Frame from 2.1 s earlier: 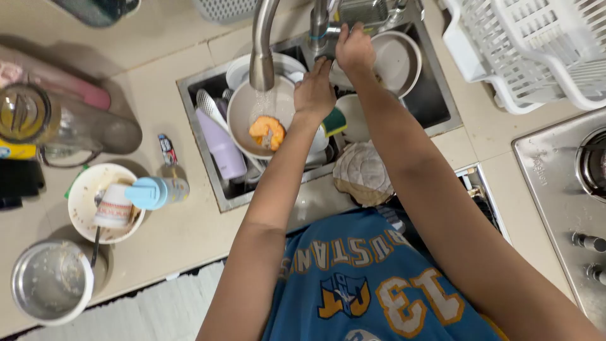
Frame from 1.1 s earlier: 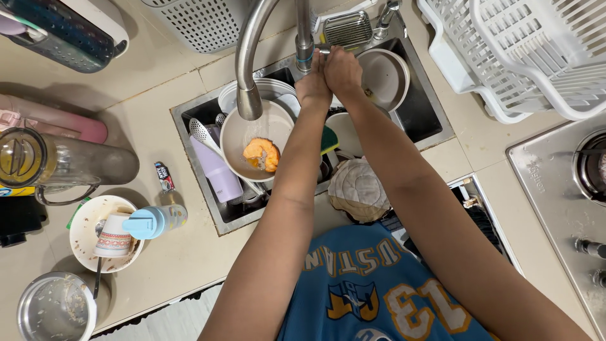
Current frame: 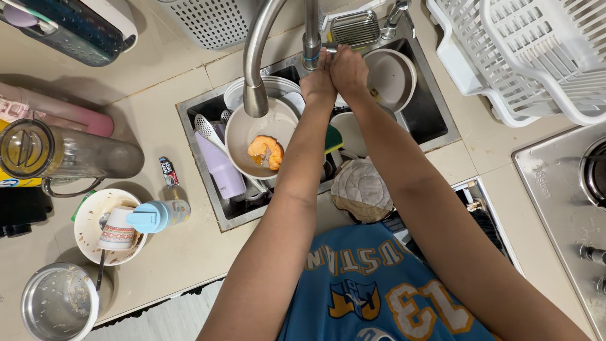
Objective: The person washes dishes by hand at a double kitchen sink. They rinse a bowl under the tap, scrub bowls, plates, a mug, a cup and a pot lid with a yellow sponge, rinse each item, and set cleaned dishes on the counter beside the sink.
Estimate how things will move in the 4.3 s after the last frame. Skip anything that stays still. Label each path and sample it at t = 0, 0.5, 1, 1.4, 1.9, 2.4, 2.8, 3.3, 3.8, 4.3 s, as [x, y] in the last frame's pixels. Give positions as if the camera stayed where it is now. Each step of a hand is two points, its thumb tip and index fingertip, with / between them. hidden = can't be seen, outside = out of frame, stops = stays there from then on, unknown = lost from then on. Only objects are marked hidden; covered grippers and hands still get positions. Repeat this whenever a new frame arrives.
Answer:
orange fruit peel: [266, 151] [266, 151] [266, 151] [278, 159] [269, 166] [249, 158] [211, 171] hidden hidden hidden
left hand: [326, 81]/[326, 51] [324, 81]/[325, 50] [312, 120]/[308, 103] [276, 157]/[265, 139] [254, 138]/[256, 129] [247, 156]/[241, 145] [224, 156]/[217, 145] [196, 132]/[192, 122] [259, 200]/[255, 178] [216, 185]/[206, 163]
right hand: [338, 47]/[340, 58] [338, 47]/[341, 57] [305, 87]/[304, 86] [254, 119]/[254, 116] [256, 140]/[254, 137] [254, 143]/[245, 146] [235, 154]/[226, 149] [212, 123]/[212, 118] [288, 144]/[287, 118] [290, 152]/[288, 123]

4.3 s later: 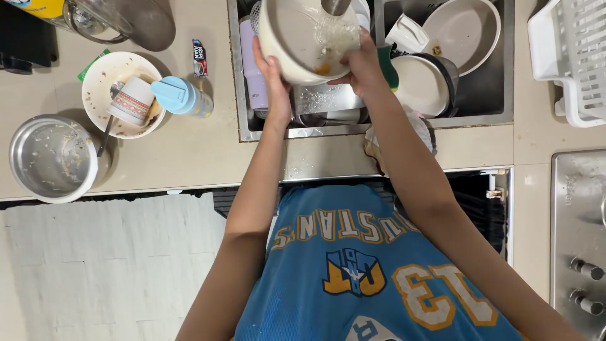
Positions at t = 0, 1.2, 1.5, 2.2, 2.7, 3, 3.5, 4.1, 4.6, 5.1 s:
large beige pot: [309, 36] [272, 17] [278, 25] [226, 25] [214, 30] [174, 39] stops
yellow and green sponge: [388, 67] [388, 67] [388, 67] [388, 67] [388, 67] [388, 67] [412, 71] [337, 33] [312, 48] [322, 64]
left hand: [270, 59]/[258, 39] [263, 48]/[226, 3] [267, 51]/[230, 24] [219, 74]/[228, 62] [232, 84]/[249, 80] [254, 76]/[267, 71] [334, 50]/[328, 43] [314, 61]/[312, 53] [295, 58]/[297, 51] [314, 74]/[314, 64]
right hand: [348, 58]/[354, 26] [307, 19]/[299, 13] [328, 11]/outside [241, 79]/[230, 69] [242, 77]/[236, 73] [254, 68]/[241, 60] [365, 68]/[373, 40] [346, 22]/[332, 23] [314, 28]/[313, 31] [322, 44]/[322, 46]

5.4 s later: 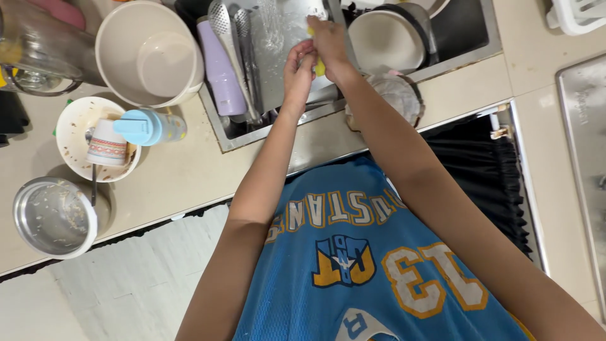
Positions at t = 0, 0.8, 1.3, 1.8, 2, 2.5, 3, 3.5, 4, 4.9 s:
yellow and green sponge: [317, 55] [380, 35] [397, 44] [398, 4] [348, 16] [319, 37] [345, 3] [334, 49] [324, 55] [452, 10]
white bowl: [386, 43] [386, 43] [358, 51] [330, 26] [291, 37] [262, 41] [286, 40] [294, 14] [281, 24] [400, 12]
left hand: [311, 55]/[307, 43] [364, 37]/[371, 38] [381, 26]/[382, 38] [290, 32]/[304, 28] [244, 51]/[263, 32] [206, 58]/[234, 48] [243, 44]/[271, 44] [223, 43]/[245, 31] [217, 54]/[245, 44] [344, 38]/[340, 30]
right hand: [313, 20]/[314, 29] [380, 46]/[380, 25] [390, 61]/[396, 36] outside/[380, 3] [338, 2]/[343, 5] [312, 4]/[311, 14] [333, 0]/[337, 5] [324, 22]/[319, 9] [322, 32]/[321, 16] [434, 14]/outside

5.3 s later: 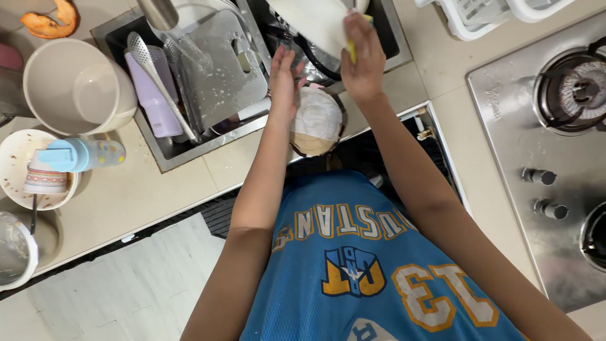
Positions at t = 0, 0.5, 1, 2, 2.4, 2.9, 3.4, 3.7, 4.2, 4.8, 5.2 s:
yellow and green sponge: [354, 40] [448, 39] [412, 65] [261, 57] [242, 65] [210, 77] [235, 74] [251, 63] [286, 47] outside outside
white bowl: [317, 19] [391, 35] [401, 59] [413, 56] stops
white mug with black print: [292, 4] [292, 4] [292, 4] [292, 4] [292, 4] [292, 4] [292, 4] [292, 4] [292, 4] outside outside
left hand: [292, 52]/[283, 44] [354, 53]/[343, 36] [372, 67]/[365, 51] [248, 71]/[245, 60] [211, 85]/[204, 74] [205, 87]/[191, 72] [214, 79]/[211, 68] [236, 83]/[233, 71] [275, 45]/[272, 36] outside outside
right hand: [350, 45]/[349, 20] [427, 41]/[462, 15] [404, 55]/[404, 45] [251, 45]/[256, 45] [221, 43]/[234, 51] [197, 70]/[199, 62] [214, 49]/[225, 55] [233, 58]/[241, 56] [275, 29]/[277, 30] outside outside

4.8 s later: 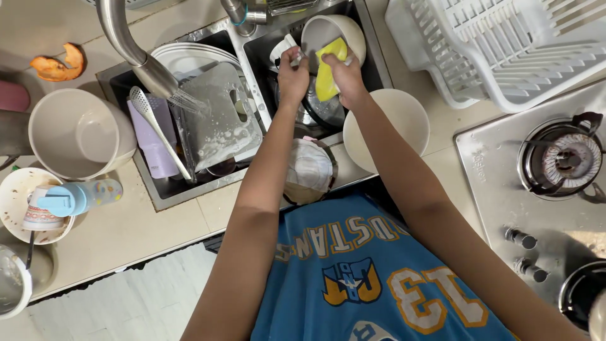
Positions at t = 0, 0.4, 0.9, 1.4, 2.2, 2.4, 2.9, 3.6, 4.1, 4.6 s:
yellow and green sponge: [329, 69] [332, 74] [322, 74] [261, 102] [231, 118] [222, 122] [236, 117] [249, 125] [245, 154] [215, 140]
white mug with black print: [286, 53] [290, 59] [295, 78] [191, 110] [192, 135] [182, 126] [178, 147] [189, 149] [207, 158] [178, 179]
left hand: [305, 60]/[297, 51] [308, 53]/[297, 53] [305, 100]/[298, 111] [214, 116]/[210, 134] [212, 134]/[206, 138] [204, 131]/[204, 132] [207, 144]/[197, 148] [209, 146]/[205, 147] [204, 155]/[209, 145] [191, 172]/[199, 184]
right hand: [326, 57]/[330, 47] [328, 62]/[334, 56] [316, 61]/[319, 55] [260, 89]/[256, 87] [227, 105]/[224, 102] [221, 116]/[218, 109] [232, 109]/[227, 112] [239, 105]/[240, 106] [228, 131]/[225, 130] [212, 154]/[210, 136]

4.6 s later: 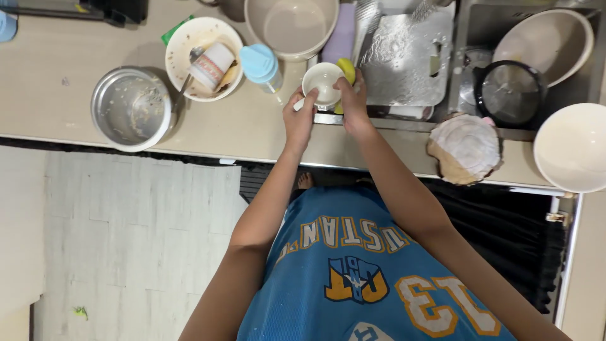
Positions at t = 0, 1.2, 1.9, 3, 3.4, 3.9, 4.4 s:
yellow and green sponge: [347, 74] [334, 89] [363, 77] [403, 69] [404, 55] [380, 36] [375, 51]
white mug with black print: [324, 85] [293, 89] [234, 69] stops
steel cutting board: [405, 57] [405, 57] [405, 57] [405, 57] [369, 26] outside [396, 17]
left hand: [315, 91]/[313, 107] [307, 89]/[301, 89] [347, 80]/[350, 67] [369, 88]/[367, 73] [351, 95]/[354, 69] [350, 67]/[343, 51] [367, 70]/[363, 63]
right hand: [339, 85]/[342, 68] [337, 67]/[336, 69] [353, 71]/[363, 61] [391, 75]/[412, 60] [390, 62]/[413, 50] [368, 29]/[368, 30] [375, 34]/[363, 42]

